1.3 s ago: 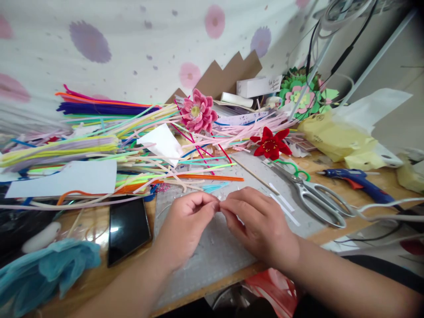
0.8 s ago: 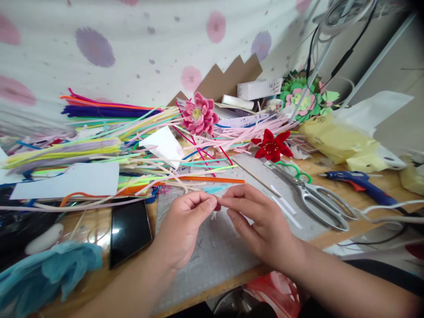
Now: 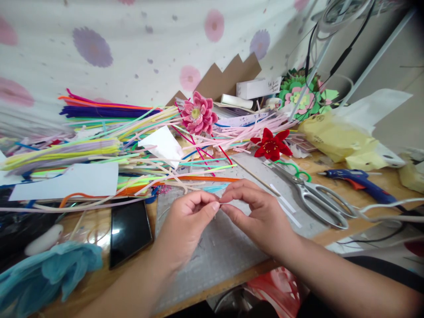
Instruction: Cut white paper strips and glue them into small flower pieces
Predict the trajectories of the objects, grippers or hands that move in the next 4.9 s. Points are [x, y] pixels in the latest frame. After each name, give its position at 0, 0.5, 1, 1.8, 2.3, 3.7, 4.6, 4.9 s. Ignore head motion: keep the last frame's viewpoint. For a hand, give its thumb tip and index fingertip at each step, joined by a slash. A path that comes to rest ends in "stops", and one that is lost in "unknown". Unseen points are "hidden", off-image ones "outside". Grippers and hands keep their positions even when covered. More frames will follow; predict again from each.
thin stamen with rolled white paper tip: [220, 205] [221, 205] [225, 201] [197, 206] [176, 217] hidden hidden hidden
left hand: [219, 201]/[221, 206] [218, 204]/[218, 206] [219, 204]/[216, 204] [190, 204]/[188, 208] [159, 224]/[168, 224] [283, 251]/[285, 242] [240, 296]/[263, 302] [235, 298]/[254, 316]
right hand: [224, 204]/[221, 205] [224, 206]/[222, 204] [246, 193]/[255, 195] [319, 189]/[313, 196] [309, 202]/[306, 208] [341, 273]/[337, 264] outside/[261, 304] outside/[251, 316]

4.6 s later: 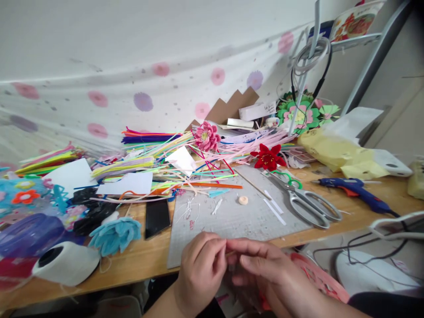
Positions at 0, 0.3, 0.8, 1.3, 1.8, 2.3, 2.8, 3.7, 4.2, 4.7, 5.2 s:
white paper strip: [275, 212] [275, 212] [275, 212] [275, 212] [275, 212] [276, 211] [278, 223] [232, 207] [231, 188] [242, 183] [238, 186]
left hand: [218, 246]/[229, 248] [214, 246]/[223, 254] [202, 260]/[201, 272] [200, 248]/[207, 261] [211, 200]/[212, 205] [222, 198]/[221, 201] [221, 196]/[221, 199] [226, 208]/[223, 211] [243, 194]/[241, 192] [255, 187]/[253, 189] [248, 190]/[248, 193]
right hand: [237, 258]/[225, 244] [232, 263]/[221, 252] [235, 266]/[250, 276] [241, 284]/[240, 293] [260, 214]/[260, 219] [289, 227]/[275, 214] [293, 236]/[285, 236] [229, 204]/[229, 197] [246, 189]/[248, 188] [295, 195]/[290, 191] [310, 197]/[305, 186]

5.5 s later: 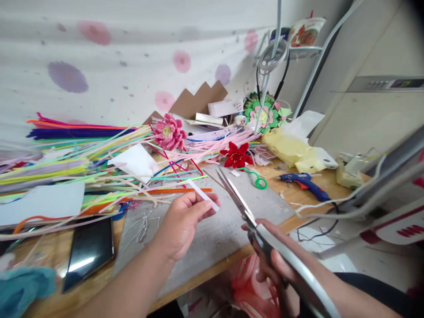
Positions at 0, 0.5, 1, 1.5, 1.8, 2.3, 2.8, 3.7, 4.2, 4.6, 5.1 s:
large silver scissors: [256, 231] [247, 249] [249, 250] [249, 251] [250, 253] [252, 254] [255, 254] [250, 255] [253, 255] [258, 215] [250, 192]
white paper strip: [203, 195] [199, 194] [198, 195] [198, 194] [198, 194] [199, 196] [202, 195] [203, 200] [203, 200] [227, 313] [210, 315]
left hand: [214, 201]/[215, 201] [212, 202]/[212, 204] [212, 201]/[212, 203] [212, 203]/[212, 204] [212, 203]/[213, 204] [213, 203]/[212, 204] [210, 201]/[213, 205] [214, 204]/[217, 207] [214, 205]/[216, 208] [222, 308]/outside outside
right hand: [265, 250]/[243, 229] [257, 273]/[231, 246] [255, 276]/[233, 247] [253, 277]/[232, 247] [254, 271]/[232, 254] [255, 276]/[234, 259] [253, 278]/[233, 259] [250, 284]/[231, 254] [259, 288]/[234, 257] [262, 230]/[256, 215] [246, 202]/[244, 195]

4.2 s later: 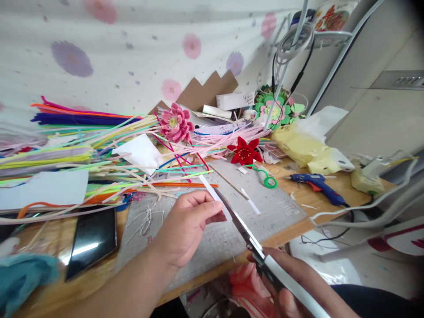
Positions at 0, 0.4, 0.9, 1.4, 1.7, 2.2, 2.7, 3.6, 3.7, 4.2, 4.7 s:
large silver scissors: [262, 256] [266, 214] [258, 189] [262, 189] stops
blue hot glue gun: [316, 183] [316, 183] [316, 183] [316, 183] [316, 183] [316, 183] [316, 183] [316, 183] [316, 183] [308, 172] [271, 210]
white paper strip: [215, 197] [236, 314] [218, 311] [207, 302] [215, 282] [227, 278] [237, 292] [191, 183] [191, 183] [209, 202] [207, 203]
thin white wire piece: hidden hidden hidden hidden hidden [164, 227] [199, 232] [207, 229] stops
left hand: [225, 202]/[228, 206] [233, 314]/outside outside [193, 304]/[196, 308] [152, 215]/[163, 215] [160, 220]/[162, 224] [195, 233]/[197, 232] [196, 190]/[194, 200] [195, 188]/[192, 197] [206, 203]/[204, 214] [206, 205]/[202, 218]
right hand: [277, 298]/[245, 258] [274, 231]/[266, 215] [256, 201]/[253, 193] [217, 264]/[225, 266] [225, 258]/[233, 261] [230, 254]/[241, 255] [232, 257]/[242, 250] [330, 184]/[332, 184] [329, 187]/[331, 189] [308, 195]/[306, 190] [259, 226]/[260, 224]

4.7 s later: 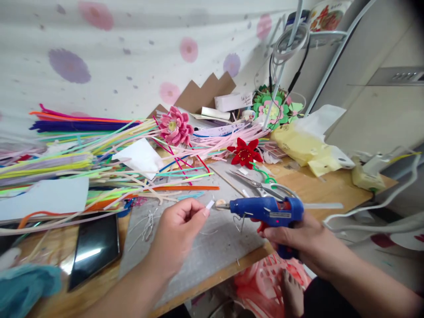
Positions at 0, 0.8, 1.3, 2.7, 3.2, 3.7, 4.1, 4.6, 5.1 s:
blue hot glue gun: [273, 212] [274, 221] [275, 221] hidden [325, 187] stops
white paper strip: [209, 207] [212, 209] [212, 210] [212, 202] [202, 198] [200, 201] [206, 217] [215, 211] [218, 216]
thin white wire piece: [210, 232] [210, 232] [210, 232] [210, 232] [210, 232] [221, 228] [231, 224] [223, 213] [222, 216]
left hand: [208, 208]/[204, 222] [210, 213]/[209, 224] [210, 215]/[210, 226] [211, 205]/[209, 214] [206, 199]/[202, 202] [205, 199]/[201, 205] [212, 206]/[210, 215] [215, 213]/[211, 222] [216, 217]/[215, 226]
right hand: [262, 228]/[263, 226] [256, 228]/[268, 233] [258, 228]/[270, 236] unknown

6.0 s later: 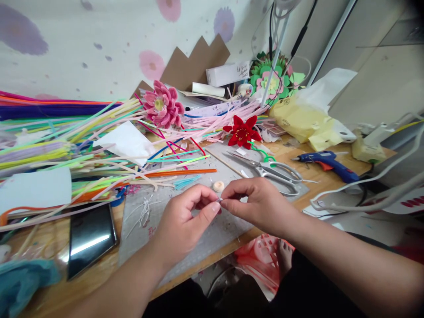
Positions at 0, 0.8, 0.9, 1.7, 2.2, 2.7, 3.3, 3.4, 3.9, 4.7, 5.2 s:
white paper strip: [219, 201] [215, 203] [217, 203] [219, 207] [218, 206] [219, 207] [217, 205] [217, 207] [211, 204] [204, 216] [197, 232]
left hand: [217, 203]/[218, 205] [213, 201]/[214, 209] [214, 201]/[215, 210] [219, 206]/[218, 213] [217, 205]/[219, 213] [220, 205]/[222, 211] [216, 204]/[217, 210] [215, 203]/[215, 211] [210, 199]/[211, 210] [213, 203]/[213, 211] [212, 198]/[211, 206]
right hand: [222, 203]/[221, 210] [219, 210]/[216, 213] [222, 203]/[217, 208] [218, 208]/[220, 205] [221, 209]/[219, 208] [223, 209]/[219, 209] [217, 208]/[220, 206] [218, 209]/[221, 207] [216, 205]/[213, 209] [216, 210]/[216, 219] [219, 209]/[211, 209]

